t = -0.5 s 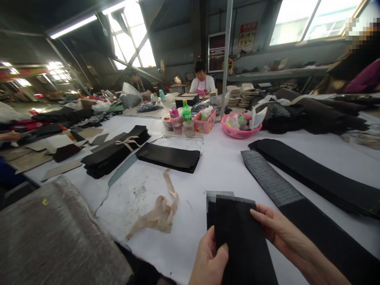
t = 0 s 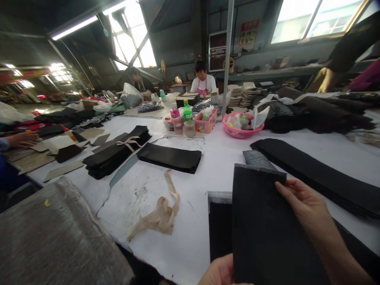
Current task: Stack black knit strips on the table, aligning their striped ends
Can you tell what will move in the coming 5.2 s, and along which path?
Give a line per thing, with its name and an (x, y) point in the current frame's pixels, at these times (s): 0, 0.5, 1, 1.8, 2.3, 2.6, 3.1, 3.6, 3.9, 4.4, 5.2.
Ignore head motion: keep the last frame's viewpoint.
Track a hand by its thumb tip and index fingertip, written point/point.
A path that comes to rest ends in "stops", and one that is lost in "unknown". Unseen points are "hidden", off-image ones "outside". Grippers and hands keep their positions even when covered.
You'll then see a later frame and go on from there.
plain black knit strip: (270, 234) (233, 239) (230, 232) (230, 231) (230, 230) (230, 230) (229, 228) (229, 227) (229, 227) (229, 228) (229, 231)
right hand: (273, 187)/(272, 184) (239, 204)/(242, 210) (237, 204)/(241, 211) (236, 195)/(241, 205) (236, 196)/(241, 205) (236, 195)/(241, 205) (236, 196)/(240, 204) stops

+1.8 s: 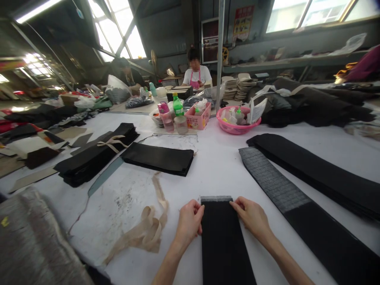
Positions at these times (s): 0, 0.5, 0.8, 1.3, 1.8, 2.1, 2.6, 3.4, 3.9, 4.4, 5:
left hand: (204, 205)/(202, 213) (204, 205)/(202, 212) (203, 204)/(202, 212) (204, 204)/(202, 211) (204, 204)/(202, 212) (203, 204)/(202, 212) (202, 204)/(202, 211) (203, 204)/(201, 211) (202, 206)/(206, 206) (205, 202)/(204, 201) (209, 201)/(212, 201)
right hand: (232, 201)/(237, 211) (232, 201)/(237, 211) (231, 201)/(237, 211) (232, 201)/(237, 210) (232, 201)/(236, 210) (232, 201)/(237, 210) (231, 201)/(237, 211) (232, 201)/(238, 208) (235, 203)/(237, 202) (221, 200)/(221, 196) (220, 199)/(218, 199)

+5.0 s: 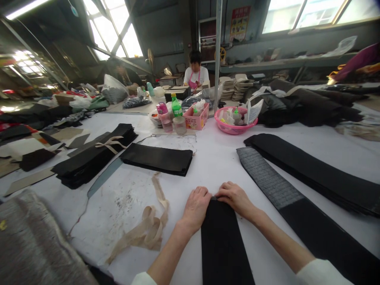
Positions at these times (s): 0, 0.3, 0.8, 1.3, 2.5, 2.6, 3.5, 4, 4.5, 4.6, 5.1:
plain black knit strip: (224, 245) (224, 243) (224, 242) (225, 241) (226, 242) (226, 243) (226, 245) (231, 248) (231, 246) (232, 246) (232, 250)
left hand: (208, 200)/(211, 199) (211, 202)/(213, 199) (211, 205)/(215, 197) (211, 205)/(216, 197) (203, 205)/(207, 198) (202, 205)/(207, 198) (194, 208)/(204, 201) (214, 208)/(222, 198) (216, 206)/(229, 198) (216, 206)/(229, 198) (212, 209)/(219, 199)
right hand: (219, 198)/(217, 197) (220, 200)/(216, 199) (221, 201)/(215, 199) (223, 201)/(216, 199) (225, 201)/(219, 198) (225, 201)/(219, 198) (233, 201)/(227, 199) (235, 203)/(228, 199) (241, 198)/(232, 195) (240, 199)/(230, 195) (239, 202)/(228, 195)

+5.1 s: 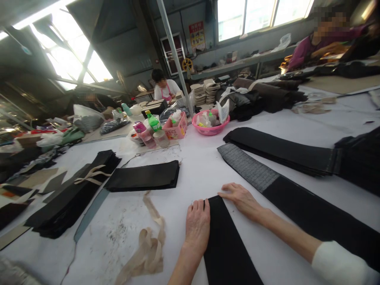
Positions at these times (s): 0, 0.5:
left hand: (204, 211)/(208, 199) (195, 217)/(196, 205)
right hand: (226, 196)/(216, 193) (218, 204)/(212, 196)

